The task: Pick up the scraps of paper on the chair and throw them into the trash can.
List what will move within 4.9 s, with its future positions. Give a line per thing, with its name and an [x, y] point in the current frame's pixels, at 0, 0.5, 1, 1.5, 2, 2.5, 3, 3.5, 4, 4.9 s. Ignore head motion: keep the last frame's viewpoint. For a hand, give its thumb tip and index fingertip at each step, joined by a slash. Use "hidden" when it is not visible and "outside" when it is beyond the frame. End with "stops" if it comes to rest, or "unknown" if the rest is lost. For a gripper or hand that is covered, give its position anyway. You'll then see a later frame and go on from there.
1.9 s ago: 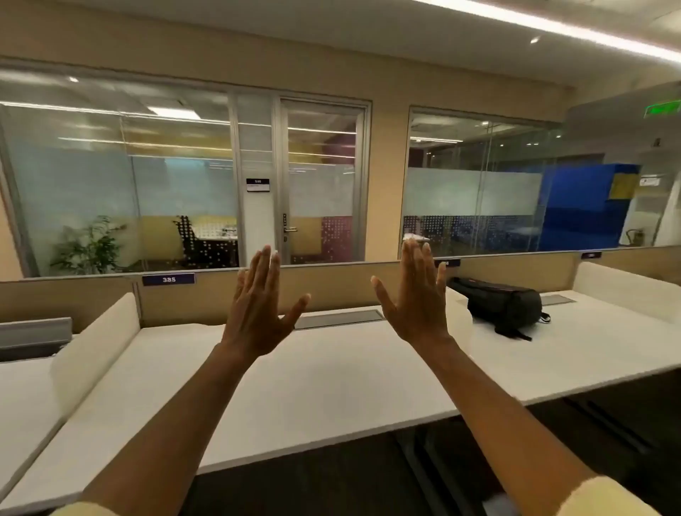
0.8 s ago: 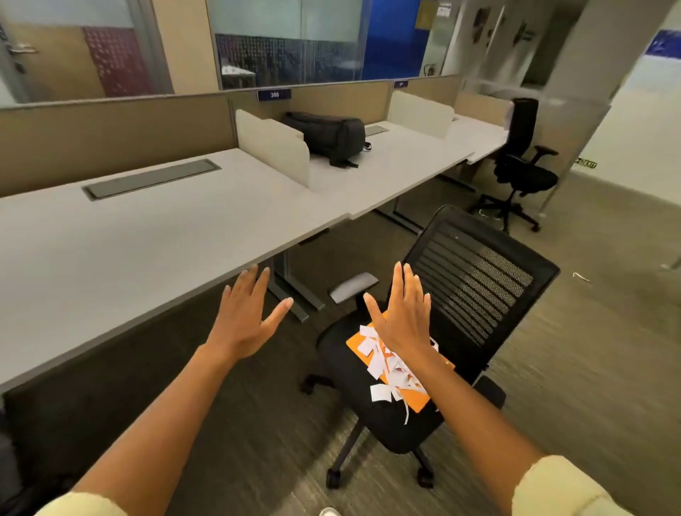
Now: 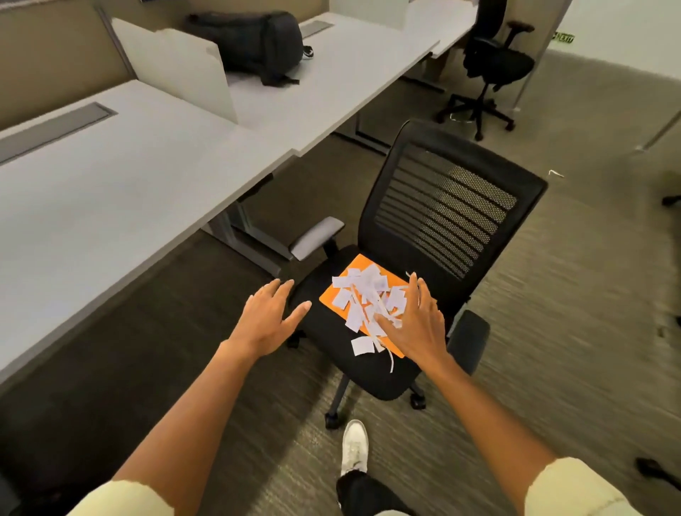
small handful of white paper scraps: [354, 318] [354, 318] [354, 318] [354, 318] [358, 312] [345, 309] [347, 297] [349, 300] [350, 308] [316, 312]
handful of white paper strips: hidden [377, 324] [377, 324] [377, 324] [367, 326] [378, 329] [401, 309] [378, 314] [375, 310] [342, 295]
left hand: [307, 303]/[291, 279] [344, 299]/[335, 292] [348, 312]/[344, 308] [357, 323]/[353, 304] [361, 317]/[355, 303] [346, 313]/[344, 308] [350, 301]/[344, 292] [358, 304]/[338, 292] [345, 311]/[341, 304] [316, 313]/[315, 314]
right hand: [375, 313]/[414, 276] [376, 312]/[406, 279] [363, 340]/[383, 308] [362, 346]/[373, 317] [360, 337]/[364, 326] [373, 330]/[375, 326] [394, 308]/[403, 293] [369, 316]/[380, 298] [374, 312]/[374, 298] [340, 296]/[341, 296]

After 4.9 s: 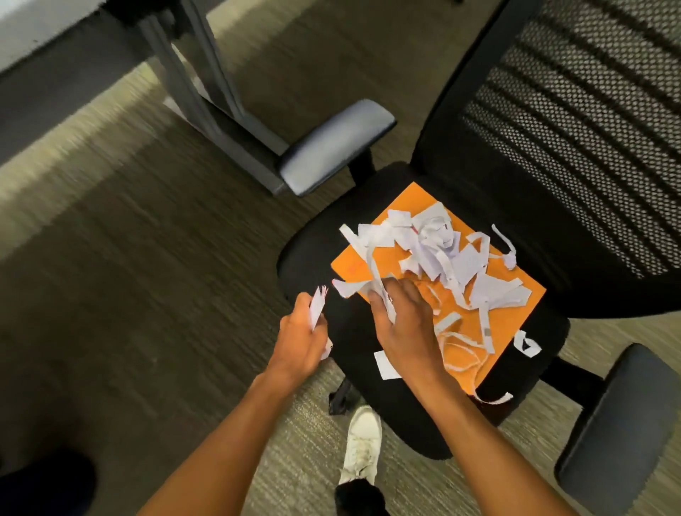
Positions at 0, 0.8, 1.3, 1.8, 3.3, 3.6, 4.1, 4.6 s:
small handful of white paper scraps: [318, 307] outside outside outside hidden hidden hidden hidden
handful of white paper strips: [376, 282] outside outside outside hidden hidden hidden hidden
white paper square with curled strips: [386, 365] [386, 365] [386, 365] [386, 365] [386, 365] [386, 365] [414, 363] [382, 320]
left hand: [318, 314]/[315, 316] outside outside outside [289, 424]/[272, 381] [402, 399]/[379, 360] [413, 380]/[402, 347] [376, 329]/[371, 316]
right hand: [372, 293]/[374, 288] outside outside outside [376, 389]/[395, 357] [448, 380]/[495, 355] [436, 353]/[475, 328] [469, 320]/[467, 317]

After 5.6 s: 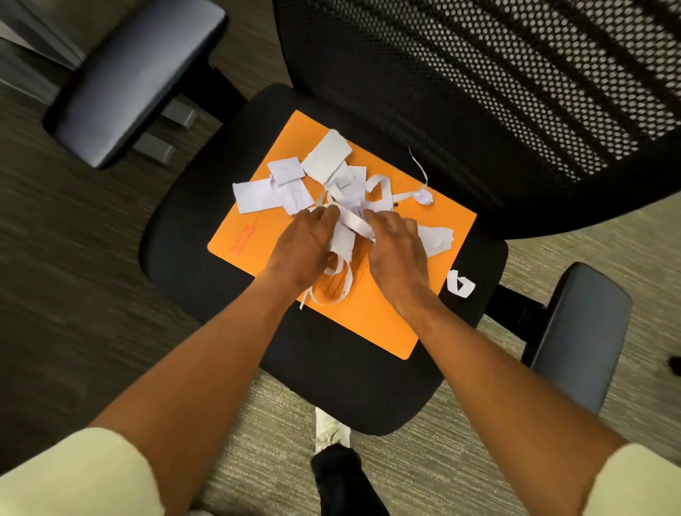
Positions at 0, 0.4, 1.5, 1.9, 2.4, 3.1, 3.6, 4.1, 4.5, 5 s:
white paper square with curled strips: [340, 243] [311, 238] outside outside outside outside hidden hidden hidden hidden
bunch of white paper strips and scraps: [364, 221] [409, 218] [73, 342] outside outside outside hidden hidden hidden hidden
left hand: [329, 253]/[333, 216] [287, 250]/[298, 217] outside outside outside outside outside outside outside [233, 365]/[220, 321]
right hand: [376, 242]/[368, 209] [406, 235]/[411, 221] [6, 388]/[16, 379] outside outside outside outside outside outside [366, 331]/[413, 286]

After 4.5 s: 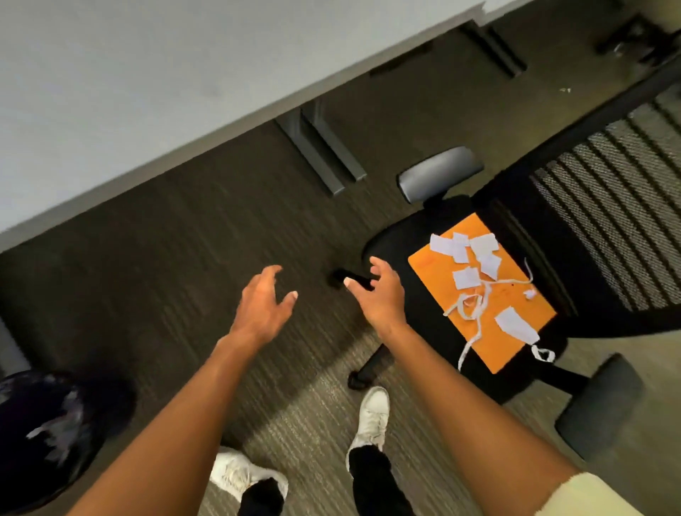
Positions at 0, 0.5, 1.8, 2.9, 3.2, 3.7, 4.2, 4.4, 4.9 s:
bunch of white paper squares and looped strips: [470, 305] [470, 305] [466, 298] [443, 242] [438, 245] [424, 254] [416, 261] [418, 259] [405, 261]
stack of torn white paper pieces: [517, 325] [517, 325] [533, 311] [535, 288] [518, 269] [479, 265] [484, 284] [497, 282] [464, 277]
left hand: [295, 293]/[278, 269] [443, 317]/[435, 295] [460, 310]/[466, 303] [461, 253]/[452, 233] [442, 244]/[438, 236] [440, 258]/[425, 246] [429, 260]/[416, 254] [436, 266]/[418, 255] [409, 256]/[408, 255]
right hand: [345, 279]/[370, 259] [503, 335]/[530, 326] [534, 318]/[540, 315] [539, 295]/[540, 292] [521, 267]/[517, 269] [474, 262]/[494, 264] [492, 287]/[495, 280] [502, 279]/[506, 273] [460, 270]/[481, 269]

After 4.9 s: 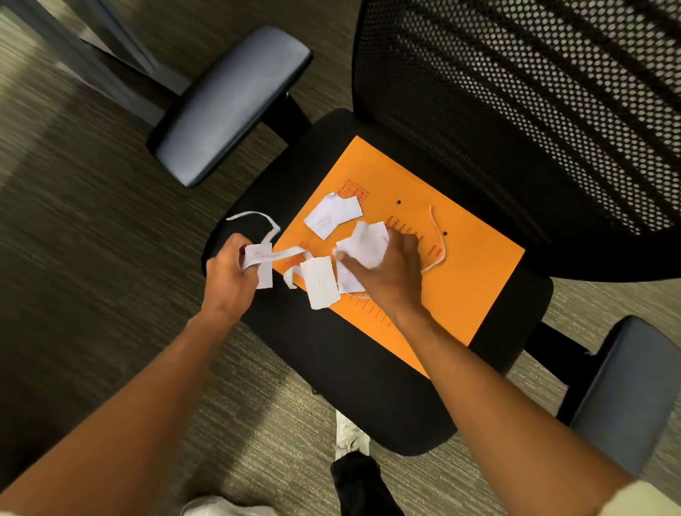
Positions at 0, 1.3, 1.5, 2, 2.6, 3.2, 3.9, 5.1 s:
bunch of white paper squares and looped strips: [261, 263] [323, 293] [315, 292] [185, 334] outside outside outside hidden
stack of torn white paper pieces: [363, 250] [358, 260] [376, 256] [353, 258] outside outside outside hidden
left hand: [259, 257]/[256, 257] [341, 293]/[324, 283] [324, 290]/[313, 283] [187, 333]/[185, 321] outside outside outside outside
right hand: [342, 251]/[385, 228] [347, 276]/[352, 270] [369, 271]/[379, 264] [341, 280]/[357, 264] outside/[2, 404] outside outside outside

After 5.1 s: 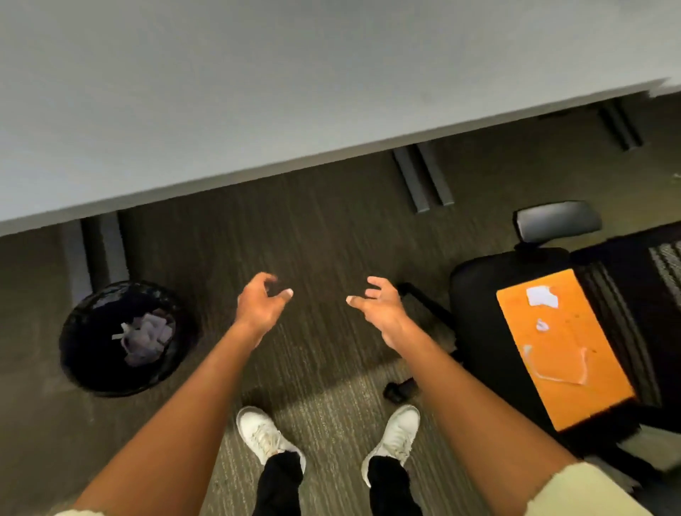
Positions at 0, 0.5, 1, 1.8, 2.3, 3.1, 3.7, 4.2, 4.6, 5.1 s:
flat white paper scraps: [542, 297] [542, 297] [542, 297] [542, 297] [551, 299] [535, 302] [484, 309] [335, 305] [212, 320] [94, 332]
long thin white paper strip: [569, 381] [569, 381] [569, 381] [571, 386] [566, 387] [563, 389] [528, 352] [399, 315] [263, 311] [128, 326]
left hand: [290, 291]/[277, 281] [484, 339]/[477, 324] [543, 349]/[535, 326] [550, 330]/[554, 326] [564, 308]/[546, 285] [547, 308]/[539, 304] [496, 303]/[496, 301] [337, 297]/[333, 294] [205, 313]/[203, 312] [82, 328]/[73, 330]
right hand: [347, 299]/[365, 281] [535, 376]/[553, 368] [566, 390]/[595, 383] [584, 380]/[591, 375] [583, 379]/[596, 373] [580, 377]/[589, 373] [543, 337]/[545, 334] [404, 299]/[403, 296] [266, 301]/[261, 293] [121, 303]/[122, 300]

